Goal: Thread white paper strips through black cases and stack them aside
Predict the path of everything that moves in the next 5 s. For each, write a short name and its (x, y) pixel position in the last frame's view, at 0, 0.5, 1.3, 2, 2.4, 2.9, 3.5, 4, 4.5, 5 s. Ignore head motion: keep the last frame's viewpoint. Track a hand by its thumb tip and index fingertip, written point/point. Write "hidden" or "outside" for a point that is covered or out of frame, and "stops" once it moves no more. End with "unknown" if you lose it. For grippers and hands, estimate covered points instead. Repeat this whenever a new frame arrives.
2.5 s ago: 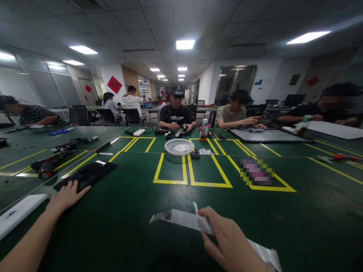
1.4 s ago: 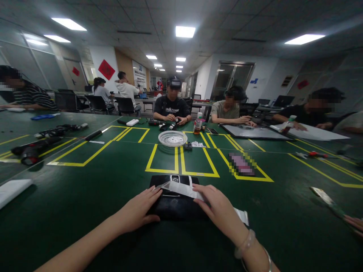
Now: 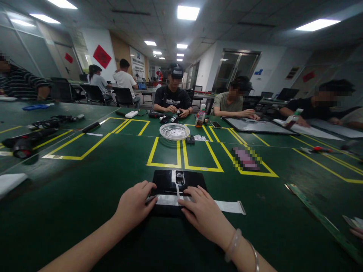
black plastic case: (179, 192) (179, 192) (179, 192) (179, 192) (179, 192) (179, 194) (161, 181) (94, 161) (81, 164) (61, 169)
white flat strip: (194, 203) (195, 203) (196, 203) (195, 202) (194, 202) (194, 202) (170, 186) (111, 163) (98, 163) (82, 164)
left hand: (154, 197)/(155, 190) (168, 214)/(173, 196) (176, 218)/(184, 193) (178, 224)/(182, 200) (177, 219)/(181, 202) (185, 217)/(184, 192) (166, 200)/(169, 176) (106, 170)/(103, 158) unknown
right hand: (186, 209)/(179, 202) (189, 206)/(181, 190) (198, 200)/(191, 185) (197, 201)/(189, 186) (198, 200)/(189, 187) (201, 197)/(194, 185) stops

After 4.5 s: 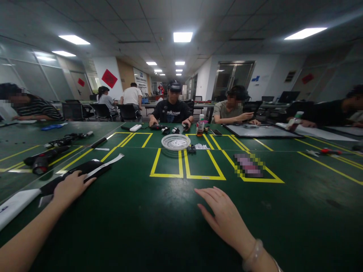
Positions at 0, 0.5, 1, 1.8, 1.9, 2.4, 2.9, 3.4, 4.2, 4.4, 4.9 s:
black plastic case: (91, 177) (76, 181) (76, 181) (76, 181) (76, 181) (80, 178) (143, 180) (174, 196) (181, 203) stops
white flat strip: (105, 176) (91, 178) (138, 181) (190, 215) (191, 212) (195, 203) (198, 198) (200, 200) (198, 202) (198, 202) (197, 206)
right hand: (203, 205)/(195, 191) (202, 206)/(194, 192) (201, 209)/(192, 195) (192, 223)/(186, 204) (193, 218)/(188, 203) (199, 209)/(193, 196) (202, 204)/(197, 191) (203, 204)/(196, 193) (204, 207)/(191, 198) (205, 208)/(190, 199) (202, 212)/(186, 203)

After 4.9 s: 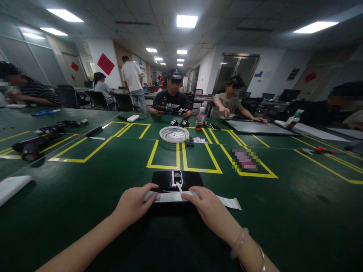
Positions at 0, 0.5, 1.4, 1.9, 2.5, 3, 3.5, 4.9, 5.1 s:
black plastic case: (178, 191) (178, 191) (178, 191) (177, 193) (162, 185) (122, 167) (89, 161) (80, 167) (80, 167)
white flat strip: (193, 197) (192, 201) (193, 202) (193, 202) (175, 191) (132, 170) (102, 161) (134, 174) (168, 210)
left hand: (155, 194)/(157, 187) (152, 197)/(154, 194) (168, 215)/(175, 206) (187, 218)/(185, 191) (166, 204)/(168, 181) (127, 177)/(127, 165) (105, 163)/(97, 159) (142, 172)/(141, 167) (173, 223)/(175, 198)
right hand: (198, 203)/(182, 194) (194, 207)/(177, 198) (194, 204)/(178, 193) (202, 192)/(195, 177) (204, 190)/(199, 175) (201, 191)/(198, 176) (202, 190)/(198, 175) (200, 196)/(193, 182) (186, 221)/(174, 207)

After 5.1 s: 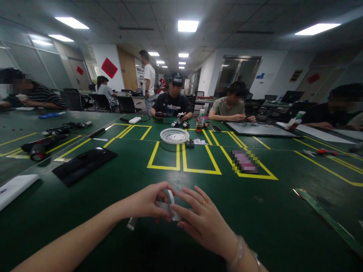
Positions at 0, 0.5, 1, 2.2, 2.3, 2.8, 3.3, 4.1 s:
black plastic case: (85, 165) (86, 164) (100, 163) (178, 191) stops
white flat strip: (166, 207) (190, 193) (197, 186) (197, 187) (197, 187) (192, 197) stops
left hand: (170, 219)/(173, 197) (113, 163)/(101, 155) (115, 168)/(105, 161) (174, 208)/(179, 184) (167, 192)/(169, 180) (154, 187)/(155, 185) (151, 187)/(153, 187) (156, 192)/(153, 182)
right hand: (183, 218)/(172, 205) (195, 201)/(183, 188) (199, 192)/(191, 178) (201, 193)/(190, 184) (201, 194)/(189, 185) (194, 201)/(181, 194) (192, 203)/(177, 195) (186, 203)/(177, 192)

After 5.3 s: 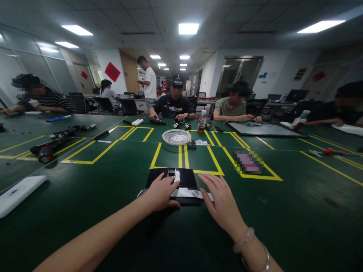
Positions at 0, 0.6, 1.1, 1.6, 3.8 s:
black plastic case: (171, 187) (119, 165) (76, 166) (77, 167) (103, 166)
white flat strip: (183, 193) (127, 169) (93, 165) (95, 165) (196, 193)
left hand: (180, 206)/(180, 182) (127, 174)/(125, 163) (99, 166)/(92, 165) (100, 168)/(97, 167) (119, 172)/(113, 163)

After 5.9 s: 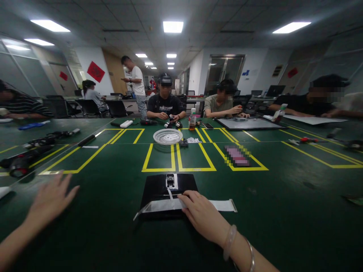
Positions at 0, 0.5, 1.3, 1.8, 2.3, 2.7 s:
left hand: (84, 192)/(92, 182) (175, 224)/(177, 204) (172, 228)/(176, 206) (164, 217)/(167, 190) (166, 225)/(176, 208) (167, 218)/(174, 199)

